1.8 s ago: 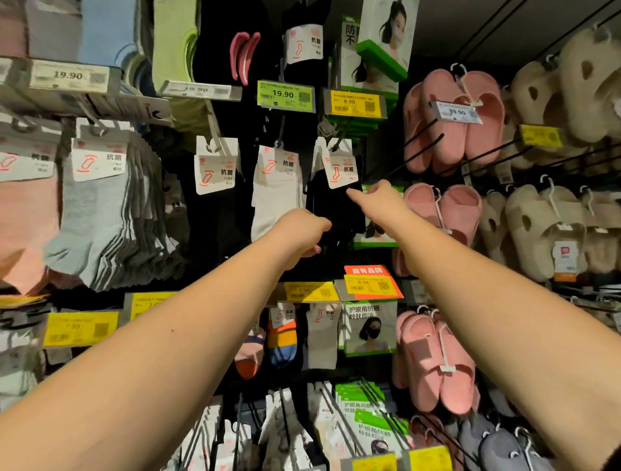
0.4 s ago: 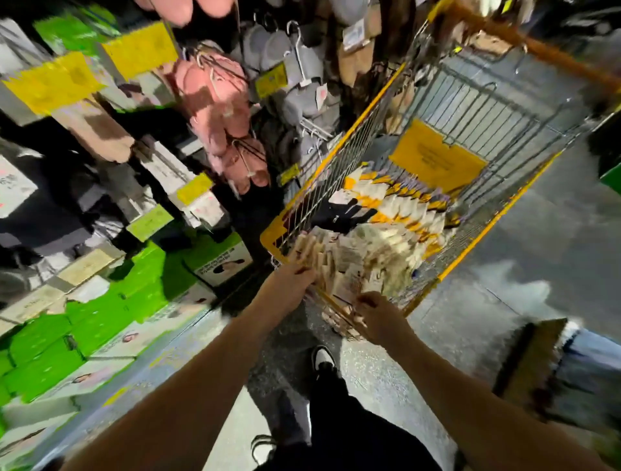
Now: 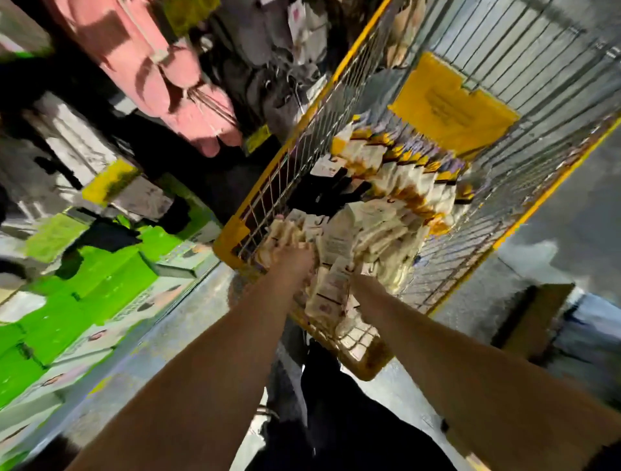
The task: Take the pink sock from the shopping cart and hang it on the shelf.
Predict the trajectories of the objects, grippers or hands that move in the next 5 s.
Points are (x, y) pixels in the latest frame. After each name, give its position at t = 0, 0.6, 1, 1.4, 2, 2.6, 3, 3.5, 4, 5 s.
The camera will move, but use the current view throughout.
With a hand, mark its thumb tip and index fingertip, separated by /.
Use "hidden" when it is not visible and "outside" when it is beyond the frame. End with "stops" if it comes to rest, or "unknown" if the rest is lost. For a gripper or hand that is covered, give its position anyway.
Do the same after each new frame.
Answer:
pink and cream sock pack: hidden hidden hidden hidden hidden (359, 191) (264, 186) hidden hidden hidden
pink and cream sock pack: hidden (336, 290) (343, 283) (341, 281) (337, 269) (319, 224) (211, 269) hidden hidden hidden
pink and cream sock pack: hidden hidden hidden hidden (352, 227) (313, 138) (95, 116) hidden hidden hidden

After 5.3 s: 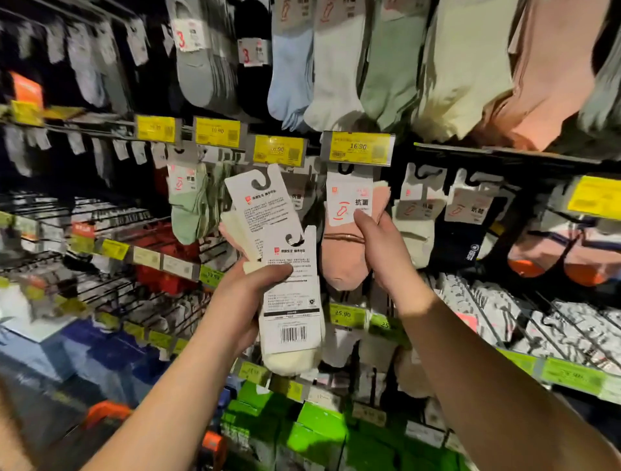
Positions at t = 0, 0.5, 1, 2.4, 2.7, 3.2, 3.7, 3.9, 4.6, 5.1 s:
pink and cream sock pack: (349, 233) (351, 235) (353, 220) (355, 221) hidden hidden hidden hidden hidden hidden
pink and cream sock pack: (291, 307) (276, 304) (314, 310) (342, 323) (360, 273) (354, 238) (362, 232) (368, 221) (368, 221) hidden
pink and cream sock pack: (260, 218) (260, 217) (276, 219) (275, 262) (270, 256) (271, 257) (290, 257) (290, 258) (349, 268) (344, 263)
left hand: (286, 276)/(289, 255) (290, 273)/(295, 255) (304, 272)/(305, 252) (278, 262)/(286, 261) (269, 256)/(280, 253) (267, 256)/(280, 254) (290, 250)/(300, 252) (290, 253)/(300, 254) (322, 261)/(346, 282) (340, 241)/(323, 237)
right hand: (355, 210)/(355, 203) (357, 215)/(354, 208) (355, 211)/(365, 213) (327, 316)/(330, 297) (356, 232)/(355, 218) (351, 207)/(359, 202) (354, 207)/(364, 210) (360, 227)/(384, 225) (336, 287)/(341, 274) (344, 259)/(342, 244)

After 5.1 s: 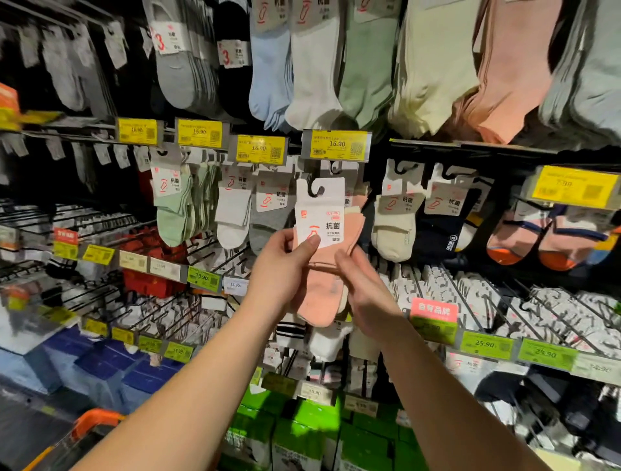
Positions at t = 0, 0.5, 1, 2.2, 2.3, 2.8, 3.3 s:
pink and cream sock pack: (325, 254) (329, 231) (333, 231) (352, 235) (352, 235) hidden hidden
left hand: (322, 235)/(307, 232) (313, 209)/(312, 207) (312, 211)/(310, 208) (364, 418)/(363, 416) outside outside outside
right hand: (327, 252)/(325, 238) (337, 207)/(332, 212) (342, 213)/(337, 215) (434, 438)/(437, 447) outside outside outside

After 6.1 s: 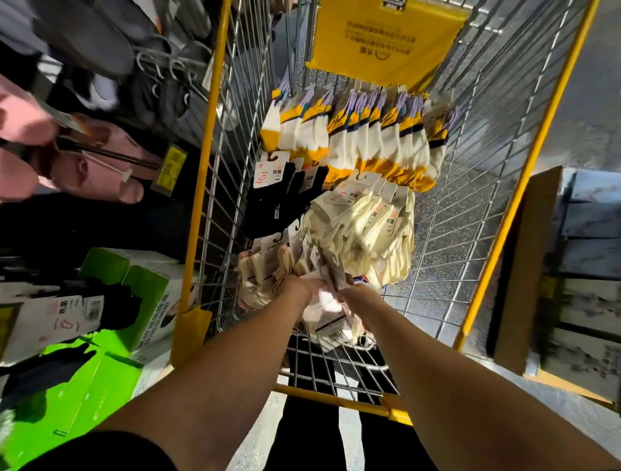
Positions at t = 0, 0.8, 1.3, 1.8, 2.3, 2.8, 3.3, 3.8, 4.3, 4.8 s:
pink and cream sock pack: hidden (330, 261) (357, 211) (450, 274) hidden hidden hidden hidden hidden hidden
pink and cream sock pack: (325, 306) (293, 294) (314, 282) (348, 401) hidden hidden hidden hidden hidden hidden
bunch of pink and cream sock packs: hidden (263, 221) (246, 147) outside hidden hidden hidden hidden hidden hidden
left hand: (333, 282)/(312, 285) (293, 262)/(291, 259) (308, 227)/(306, 235) (288, 290)/(310, 277) unknown
right hand: (339, 301)/(343, 302) (320, 257)/(319, 259) (345, 209)/(334, 202) (389, 243)/(325, 195) unknown

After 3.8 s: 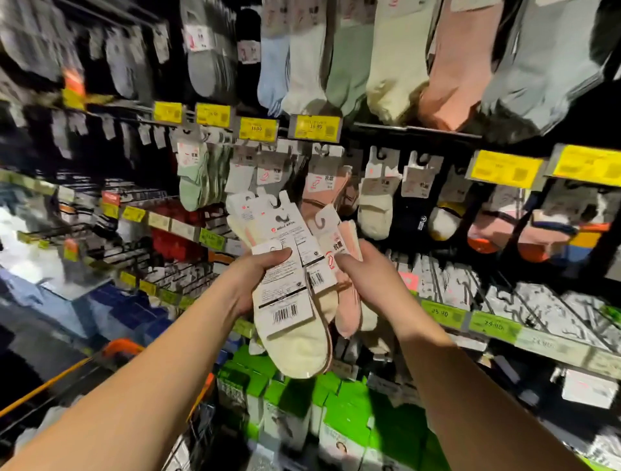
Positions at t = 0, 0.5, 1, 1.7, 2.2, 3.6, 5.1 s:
pink and cream sock pack: (343, 272) (326, 236) (316, 199) (324, 197) (308, 194) (308, 194) hidden
pink and cream sock pack: (288, 306) (243, 266) (208, 245) (208, 242) (208, 254) (223, 279) (246, 189)
pink and cream sock pack: (310, 260) (284, 248) (273, 234) (274, 228) (271, 240) hidden (247, 239)
bunch of pink and cream sock packs: (252, 221) (226, 210) (213, 192) (213, 186) (203, 194) (202, 226) (195, 226)
left hand: (291, 259)/(297, 255) (261, 238)/(270, 239) (244, 220)/(258, 220) (246, 216)/(257, 215) (240, 224)/(252, 222) (226, 239)/(227, 239) (220, 226)/(219, 226)
right hand: (338, 254)/(336, 243) (328, 225)/(325, 217) (316, 178)/(322, 178) (329, 176)/(343, 188) (310, 196)/(319, 202) (246, 279)/(259, 272) (310, 195)/(309, 184)

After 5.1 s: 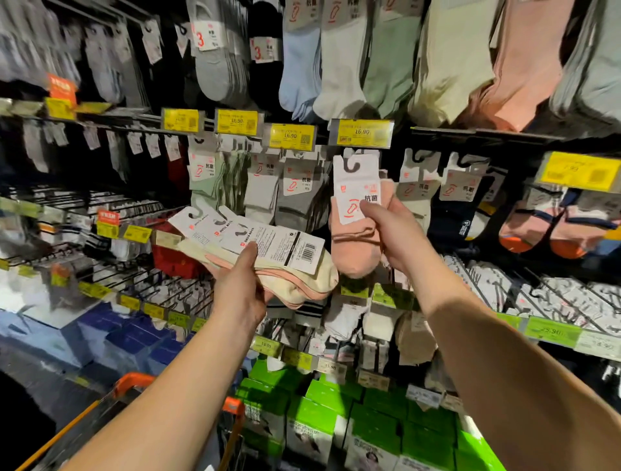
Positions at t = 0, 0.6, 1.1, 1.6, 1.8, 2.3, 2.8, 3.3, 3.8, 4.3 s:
pink and cream sock pack: (359, 218) (363, 205) (361, 205) (358, 201) (355, 199) (355, 199) (355, 199) (355, 199) hidden hidden
pink and cream sock pack: (286, 257) (291, 256) (297, 257) (301, 257) (297, 265) (299, 270) (306, 277) (351, 264) (357, 211) (355, 207)
bunch of pink and cream sock packs: (228, 248) (232, 243) (238, 244) (237, 242) (238, 245) (253, 238) (263, 237) (272, 259) (278, 254) (281, 252)
left hand: (257, 246)/(252, 245) (259, 246)/(258, 246) (267, 247)/(268, 248) (268, 248)/(267, 249) (265, 252)/(252, 247) (272, 247)/(265, 245) (284, 262)/(280, 251) (270, 257)/(263, 241) (277, 249)/(260, 235) (278, 250)/(265, 234)
right hand: (360, 206)/(359, 194) (362, 181)/(362, 178) (363, 178)/(384, 182) (359, 181)/(387, 189) (371, 191)/(385, 191) (285, 306)/(301, 247) (298, 307)/(306, 254) (351, 251)/(348, 246) (366, 194)/(361, 191) (359, 186)/(368, 187)

